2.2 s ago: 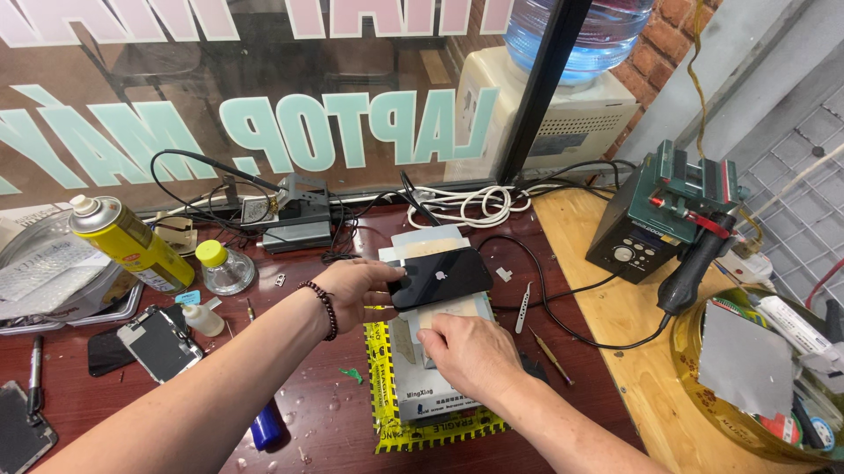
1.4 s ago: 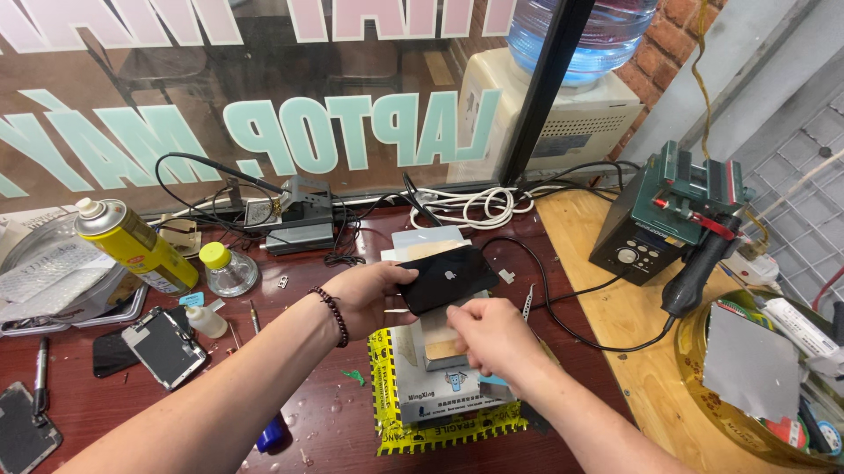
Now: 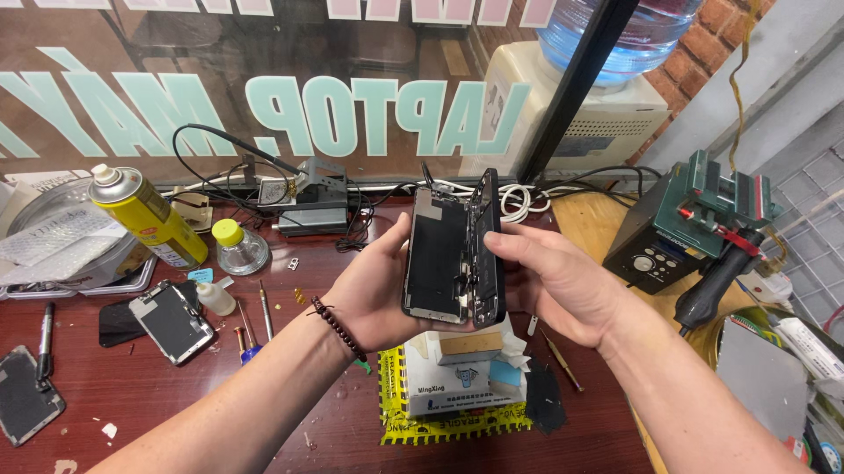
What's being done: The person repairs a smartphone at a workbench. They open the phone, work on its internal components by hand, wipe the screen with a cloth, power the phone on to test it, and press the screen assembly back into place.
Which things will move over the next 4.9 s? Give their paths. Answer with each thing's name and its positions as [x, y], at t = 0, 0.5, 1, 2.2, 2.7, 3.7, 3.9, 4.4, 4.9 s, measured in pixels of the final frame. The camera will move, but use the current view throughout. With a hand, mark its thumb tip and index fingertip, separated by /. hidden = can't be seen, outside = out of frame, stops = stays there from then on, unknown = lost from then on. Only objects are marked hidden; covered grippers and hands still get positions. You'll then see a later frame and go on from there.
black smartphone: [455, 254] [453, 257] [455, 255] [448, 262] [447, 262] [446, 264] [446, 265] [449, 282] [444, 280]
left hand: [404, 212]/[469, 231] [406, 222]/[467, 237] [405, 222]/[465, 236] [409, 228]/[461, 241] [413, 228]/[466, 242] [413, 229]/[464, 244] [414, 229]/[467, 246] [444, 255]/[457, 259] [425, 245]/[429, 256]
right hand: [494, 236]/[468, 242] [494, 233]/[469, 243] [498, 233]/[471, 240] [484, 242]/[458, 240] [482, 244]/[457, 242] [480, 249]/[457, 242] [470, 254]/[450, 244] [444, 283]/[433, 266] [455, 281]/[437, 275]

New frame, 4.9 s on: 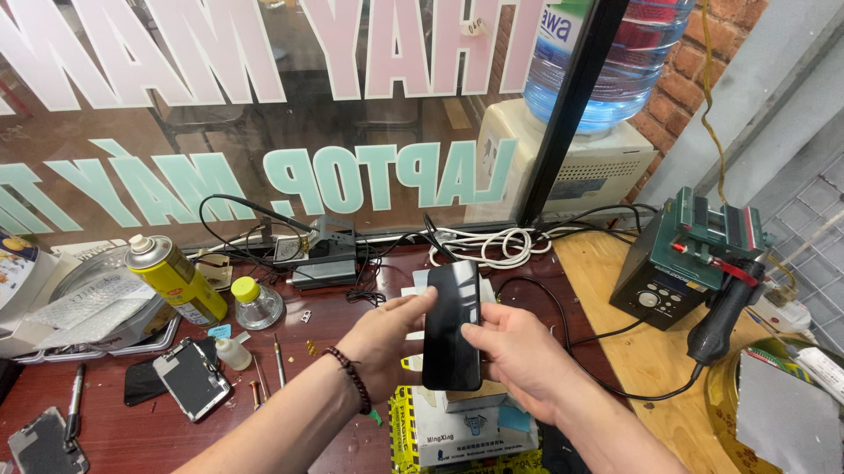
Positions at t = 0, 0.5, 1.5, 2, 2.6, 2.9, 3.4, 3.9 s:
black smartphone: [452, 325] [438, 318] [434, 302] [442, 309] [448, 313] [437, 301] [437, 308] [434, 309]
left hand: [431, 292]/[438, 302] [399, 275]/[466, 296] [392, 268]/[458, 284] [397, 270]/[465, 292] [409, 273]/[472, 300] [399, 263]/[458, 281] [401, 271]/[455, 294] [403, 262]/[462, 300]
right hand: [462, 325]/[445, 320] [464, 319]/[454, 299] [450, 334]/[458, 270] [474, 291]/[484, 253] [458, 287]/[462, 250] [438, 347]/[430, 311] [445, 325]/[441, 292] [464, 291]/[469, 251]

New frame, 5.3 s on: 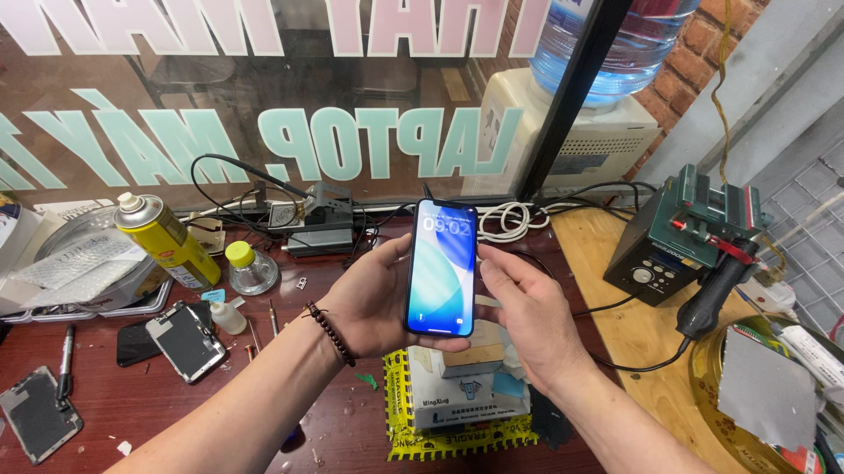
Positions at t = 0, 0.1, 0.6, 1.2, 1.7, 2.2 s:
black smartphone: [442, 269] [441, 268] [437, 275] [439, 281] [446, 294] [456, 290]
left hand: [416, 230]/[473, 255] [414, 231]/[472, 253] [413, 230]/[471, 261] [414, 235]/[471, 266] [422, 235]/[473, 283] [456, 316]/[430, 262]
right hand: [489, 260]/[467, 251] [488, 261]/[467, 249] [475, 268]/[463, 254] [470, 278]/[468, 260] [497, 250]/[490, 243] [501, 276]/[495, 279]

